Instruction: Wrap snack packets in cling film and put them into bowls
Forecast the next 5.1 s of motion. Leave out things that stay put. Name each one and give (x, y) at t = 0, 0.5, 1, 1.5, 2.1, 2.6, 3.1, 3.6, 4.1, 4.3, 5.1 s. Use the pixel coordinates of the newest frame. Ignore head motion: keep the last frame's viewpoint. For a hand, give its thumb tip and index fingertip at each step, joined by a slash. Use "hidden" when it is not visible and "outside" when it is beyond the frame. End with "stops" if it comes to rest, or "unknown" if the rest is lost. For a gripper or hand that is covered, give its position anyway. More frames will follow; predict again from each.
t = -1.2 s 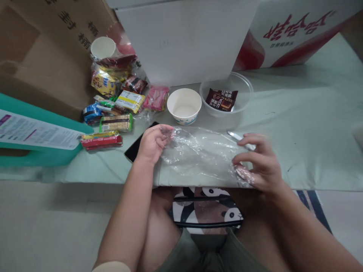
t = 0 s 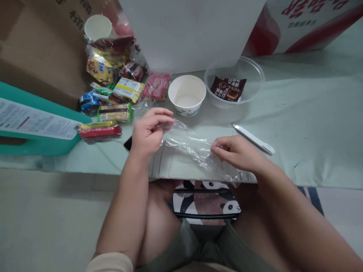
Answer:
clear cling film sheet: (196, 150) (216, 124) (207, 148) (209, 159) (205, 151) (207, 139) (211, 148) (207, 140) (207, 141) (202, 141) hidden
left hand: (164, 130)/(173, 122) (199, 133)/(208, 130) (210, 139)/(209, 140) (202, 142)/(206, 136) (195, 134)/(194, 140) (207, 141)/(200, 134) (197, 136)/(196, 136) (193, 135)/(191, 130) (205, 141)/(204, 140) (195, 141)/(195, 142) (165, 128)/(163, 135)
right hand: (210, 150)/(213, 157) (216, 140)/(213, 156) (213, 142)/(211, 140) (222, 140)/(217, 143) (227, 137)/(226, 124) (213, 146)/(215, 136) (225, 140)/(224, 142) (213, 143)/(215, 141) (205, 146)/(214, 141) (197, 144)/(207, 139) (176, 97)/(181, 99)

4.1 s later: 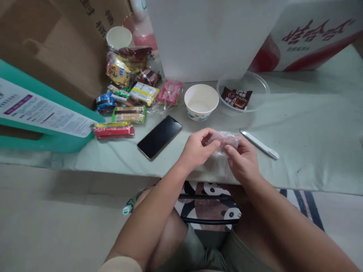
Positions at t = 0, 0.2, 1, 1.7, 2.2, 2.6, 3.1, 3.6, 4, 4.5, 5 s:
clear cling film wrapping: (162, 107) (162, 107) (162, 107) (159, 100) (156, 92) (176, 131) (216, 132) (218, 130) (215, 132) (215, 143) (213, 139)
pink wafer packet: (170, 92) (170, 92) (170, 92) (171, 99) (172, 106) (184, 138) (220, 139) (214, 133) (210, 136) (209, 143) (207, 140)
yellow wafer packet: hidden hidden hidden hidden (131, 94) (163, 119) (213, 121) (212, 114) (214, 115) (226, 122) (222, 121)
left hand: (223, 142)/(220, 141) (214, 141)/(213, 142) (187, 128)/(184, 135) (176, 123)/(174, 131) (140, 112)/(155, 111) (178, 140)/(178, 126) (229, 162)/(222, 134) (232, 152)/(220, 128) (228, 152)/(212, 127) (229, 155)/(224, 139) (231, 151)/(220, 134)
right hand: (223, 146)/(228, 143) (215, 144)/(221, 141) (191, 102)/(196, 104) (161, 100)/(162, 103) (148, 147)/(145, 144) (171, 175)/(168, 175) (220, 144)/(232, 137) (251, 134)/(245, 135) (233, 138)/(234, 138) (226, 141)/(225, 125) (218, 138)/(229, 121)

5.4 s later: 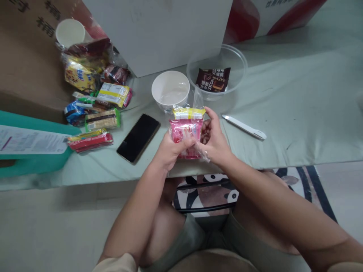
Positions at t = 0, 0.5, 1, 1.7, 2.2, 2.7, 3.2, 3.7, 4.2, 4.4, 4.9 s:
clear cling film wrapping: (189, 132) (192, 135) (187, 132) (200, 144) (199, 142) (187, 132) (195, 138) (189, 131) (190, 127) (196, 125) (180, 123)
pink wafer packet: (187, 136) (189, 139) (185, 138) (196, 149) (192, 145) (185, 136) (194, 142) (188, 136) (191, 133) (195, 132) (181, 128)
yellow wafer packet: (189, 114) (191, 115) (188, 115) (204, 128) (198, 123) (187, 114) (193, 120) (188, 112) (187, 112) (192, 113) (171, 108)
white utility knife: (244, 127) (244, 127) (244, 127) (244, 127) (244, 127) (244, 127) (244, 127) (238, 128) (212, 147) (205, 142) (199, 149)
left hand: (198, 137)/(193, 130) (196, 131)/(193, 131) (193, 132)/(191, 130) (205, 160)/(201, 148) (202, 150)/(191, 118) (194, 137)/(188, 119) (201, 140)/(198, 134) (182, 130)/(179, 128) (187, 130)/(186, 128) (191, 131)/(191, 130) (176, 125)/(174, 123)
right hand: (184, 142)/(199, 108) (213, 124)/(208, 106) (190, 140)/(194, 140) (199, 132)/(194, 124) (202, 134)/(195, 131) (188, 150)/(181, 128) (204, 129)/(201, 124) (233, 131)/(240, 130) (204, 138)/(208, 150) (199, 138)/(204, 151) (198, 153)/(210, 163)

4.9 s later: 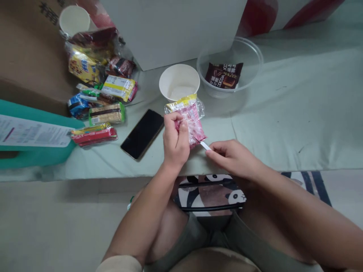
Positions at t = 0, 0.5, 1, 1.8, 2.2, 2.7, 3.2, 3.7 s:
clear cling film wrapping: (189, 119) (206, 132) (201, 138) (202, 130) (198, 130) (202, 130) (199, 136) (207, 139)
pink wafer packet: (191, 125) (207, 136) (203, 141) (212, 128) (204, 129) (205, 130) (207, 142) (212, 144)
yellow wafer packet: (181, 103) (199, 113) (190, 125) (191, 129) (182, 129) (185, 126) (194, 131) (194, 131)
white utility knife: (208, 148) (229, 123) (245, 133) stops
left hand: (185, 122)/(182, 120) (204, 130)/(199, 123) (192, 134)/(185, 126) (166, 128)/(167, 136) (162, 125)/(161, 120) (177, 141)/(180, 140) (176, 131)/(168, 129) (183, 138)/(178, 147)
right hand: (206, 152)/(218, 163) (226, 125)/(226, 121) (219, 135)/(219, 124) (234, 129)/(237, 129) (246, 123)/(243, 118) (222, 140)/(221, 143) (214, 147)/(218, 153) (220, 149)/(218, 141)

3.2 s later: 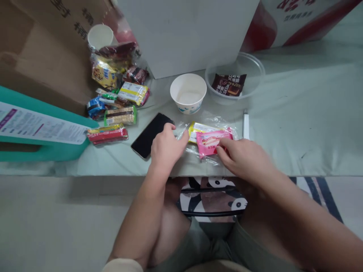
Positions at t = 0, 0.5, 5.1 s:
clear cling film wrapping: (205, 138) (213, 139) (201, 131)
pink wafer packet: (213, 143) (217, 145) (233, 72)
left hand: (184, 132)/(176, 130) (191, 138)/(187, 146) (147, 122)/(140, 117)
right hand: (220, 147)/(223, 154) (225, 150)/(223, 143) (250, 108)/(243, 119)

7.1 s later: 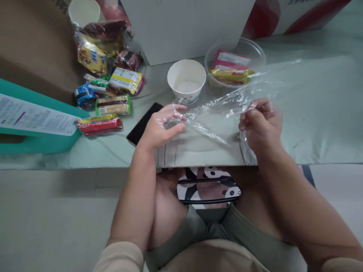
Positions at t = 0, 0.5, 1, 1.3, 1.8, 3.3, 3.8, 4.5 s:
clear cling film wrapping: (218, 113) (212, 106) (217, 143) (211, 139) (203, 149) (196, 148) (205, 147) (230, 146)
left hand: (185, 125)/(181, 118) (161, 123)/(162, 121) (181, 153)/(183, 155) (175, 144)/(174, 147) (160, 143)/(162, 143) (166, 146)/(157, 139) (190, 152)/(171, 141) (214, 157)/(225, 143)
right hand: (245, 106)/(250, 109) (278, 112)/(280, 112) (252, 137)/(243, 147) (246, 137)/(242, 142) (243, 153)/(244, 162) (216, 166)/(208, 152) (206, 169)/(206, 148) (267, 144)/(268, 132)

